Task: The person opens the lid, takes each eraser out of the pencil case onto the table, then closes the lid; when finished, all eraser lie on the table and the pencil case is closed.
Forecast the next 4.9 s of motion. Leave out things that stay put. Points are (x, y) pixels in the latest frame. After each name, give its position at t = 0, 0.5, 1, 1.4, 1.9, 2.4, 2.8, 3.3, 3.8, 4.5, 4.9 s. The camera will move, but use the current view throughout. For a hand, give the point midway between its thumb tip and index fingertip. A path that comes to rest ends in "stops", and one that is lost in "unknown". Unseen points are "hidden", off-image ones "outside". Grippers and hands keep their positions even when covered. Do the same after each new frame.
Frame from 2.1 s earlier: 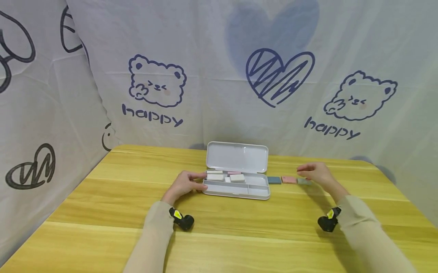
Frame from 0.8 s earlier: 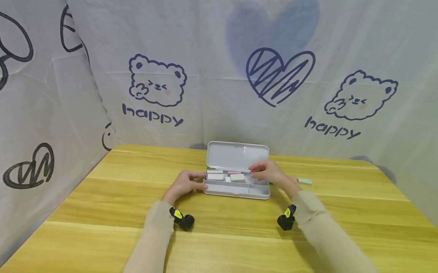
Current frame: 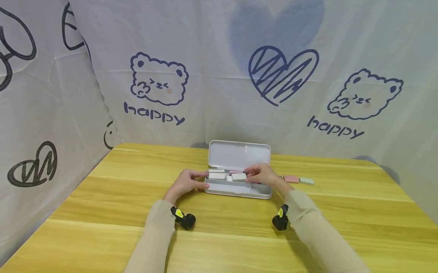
small white eraser: (239, 177) (239, 177) (240, 176) (241, 175) (250, 170) (263, 170) (275, 174) (280, 181) (280, 185) stops
right hand: (242, 174) (242, 174) (242, 174) (244, 173) (253, 169) (265, 170) (276, 172) (281, 179) (280, 183) (281, 182) (277, 176)

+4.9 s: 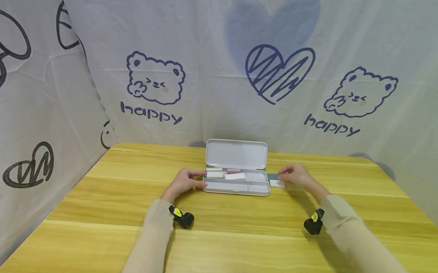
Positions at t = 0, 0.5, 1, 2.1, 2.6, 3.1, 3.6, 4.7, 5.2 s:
long white eraser: (235, 176) (235, 176) (235, 176) (235, 176) (233, 177) (234, 177) (234, 177) (238, 173) (243, 171)
right hand: (274, 174) (260, 170) (248, 171) (240, 173) (239, 174) (240, 174) (240, 174) (243, 168) (250, 166)

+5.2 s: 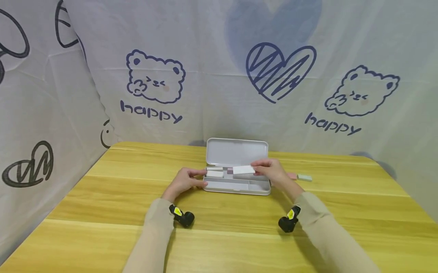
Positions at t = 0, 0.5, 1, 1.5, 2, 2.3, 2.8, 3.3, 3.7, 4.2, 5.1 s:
long white eraser: (244, 170) (257, 173) (274, 176) (290, 179) (297, 180) stops
right hand: (250, 165) (262, 168) (277, 173) (294, 174) (301, 175) (301, 176) (298, 180) (298, 182) (298, 178) (287, 170) (258, 167)

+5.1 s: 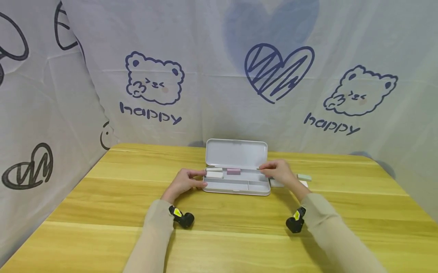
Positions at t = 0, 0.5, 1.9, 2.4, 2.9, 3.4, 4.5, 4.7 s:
lilac-pink eraser: (233, 171) (233, 171) (233, 171) (233, 172) (231, 173) (235, 171) (251, 172) (255, 174)
right hand: (257, 168) (244, 170) (236, 173) (235, 174) (233, 174) (236, 171) (253, 172) (256, 173)

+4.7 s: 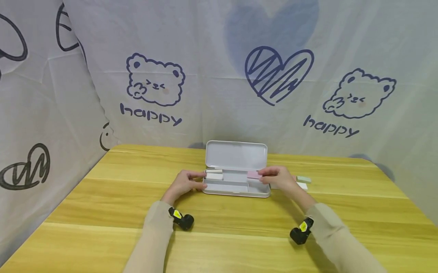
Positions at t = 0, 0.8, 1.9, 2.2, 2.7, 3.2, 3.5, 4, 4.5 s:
lilac-pink eraser: (255, 175) (275, 179) (311, 183) (316, 183) (315, 186) stops
right hand: (256, 175) (277, 177) (308, 181) (313, 181) (312, 183) (312, 184) (313, 183) (308, 176) (292, 171)

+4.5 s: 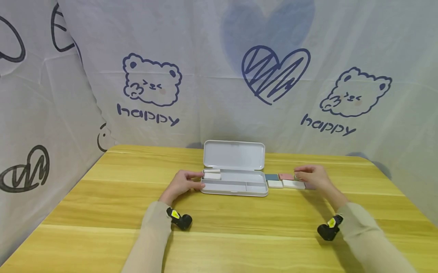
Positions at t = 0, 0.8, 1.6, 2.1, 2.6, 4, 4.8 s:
medium white eraser: (212, 176) (212, 176) (212, 176) (212, 176) (212, 176) (212, 174) (228, 171)
right hand: (290, 170) (264, 167) (232, 169) (221, 171) (219, 172) (217, 171) (232, 169)

